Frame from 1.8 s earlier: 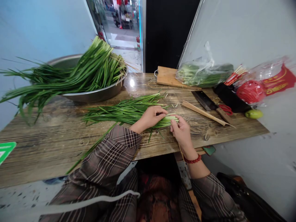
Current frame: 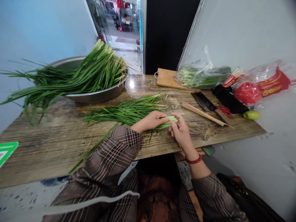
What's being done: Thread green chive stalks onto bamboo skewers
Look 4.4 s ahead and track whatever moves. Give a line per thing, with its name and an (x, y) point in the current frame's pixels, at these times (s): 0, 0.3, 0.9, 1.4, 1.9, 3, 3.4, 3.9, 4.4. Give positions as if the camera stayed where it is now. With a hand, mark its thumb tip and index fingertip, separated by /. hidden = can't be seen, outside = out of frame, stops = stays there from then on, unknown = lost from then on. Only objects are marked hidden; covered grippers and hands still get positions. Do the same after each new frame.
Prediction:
thin bamboo skewer: (179, 147) (176, 132) (178, 143) stops
left hand: (171, 119)/(165, 125) (169, 114)/(159, 118) (170, 118)/(164, 124) (154, 105)/(156, 104) (157, 106)/(158, 107) (165, 113)/(166, 114) stops
right hand: (172, 121)/(172, 115) (174, 129)/(170, 129) (171, 122)/(170, 122) (170, 118)/(169, 121) (170, 118)/(168, 118) (170, 120)/(167, 114) stops

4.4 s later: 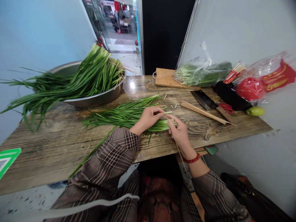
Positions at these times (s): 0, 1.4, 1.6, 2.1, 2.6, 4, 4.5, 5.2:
left hand: (163, 114)/(165, 115) (154, 109)/(156, 109) (156, 111)/(160, 110) (163, 113)/(165, 113) (162, 113)/(165, 113) (150, 106)/(153, 104) (151, 108)/(151, 109) (155, 110)/(156, 110)

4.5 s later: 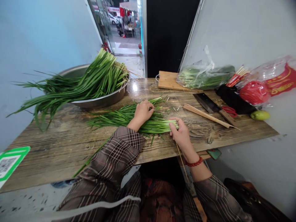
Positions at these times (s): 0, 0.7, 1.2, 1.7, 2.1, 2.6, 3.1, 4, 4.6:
left hand: (154, 110)/(154, 110) (158, 112)/(159, 112) (165, 115)/(166, 117) (165, 115)/(165, 118) (165, 115)/(165, 118) (165, 117)/(166, 120) (167, 120)/(167, 123) (156, 116)/(157, 117) (165, 119)/(165, 119)
right hand: (170, 123)/(170, 120) (171, 123)/(170, 118) (170, 124)/(169, 119) (170, 124)/(169, 119) (170, 124)/(169, 119) (170, 124)/(169, 120) (170, 124)/(173, 114) (167, 130)/(167, 124) (169, 126)/(168, 120)

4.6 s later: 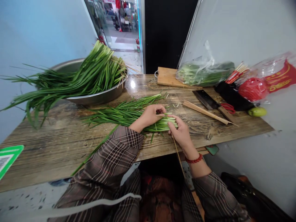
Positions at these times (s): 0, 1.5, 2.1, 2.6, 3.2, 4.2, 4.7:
thin bamboo skewer: (176, 147) (177, 147) (178, 146) (174, 131) (173, 132) (176, 135) (176, 133)
bunch of green chive stalks: (153, 126) (153, 125) (153, 125) (149, 118) (151, 121) (147, 117) (147, 114)
left hand: (165, 116)/(165, 116) (165, 117)/(165, 117) (169, 119)/(167, 121) (164, 108)/(160, 114) (167, 112)/(159, 118) (150, 94)/(151, 96) (149, 94)/(149, 94)
right hand: (169, 122)/(167, 117) (169, 123)/(172, 111) (169, 121)/(170, 115) (169, 122)/(166, 125) (169, 122)/(168, 127) (167, 107)/(166, 111) (168, 107)/(166, 110)

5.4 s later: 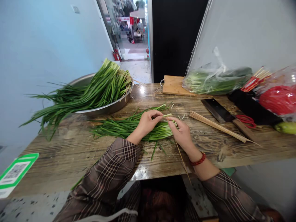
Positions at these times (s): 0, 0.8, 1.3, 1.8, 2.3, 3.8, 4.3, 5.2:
left hand: (162, 117)/(163, 117) (163, 117)/(166, 118) (164, 121)/(166, 121) (156, 110)/(158, 109) (155, 108)/(156, 108) (160, 119)/(164, 118) (163, 121)/(167, 123) (151, 116)/(152, 117)
right hand: (170, 122)/(166, 120) (169, 123)/(165, 119) (170, 124)/(169, 114) (170, 122)/(169, 120) (170, 122)/(168, 118) (169, 123)/(166, 119) (169, 124)/(168, 119) (168, 124)/(168, 123)

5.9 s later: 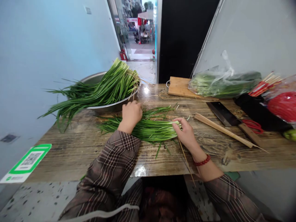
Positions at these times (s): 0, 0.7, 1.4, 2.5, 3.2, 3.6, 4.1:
left hand: (142, 110)/(143, 111) (161, 115)/(163, 115) (166, 118)/(169, 118) (165, 115)/(168, 116) (163, 114)/(162, 115) (162, 116)/(164, 116) (166, 117)/(169, 116)

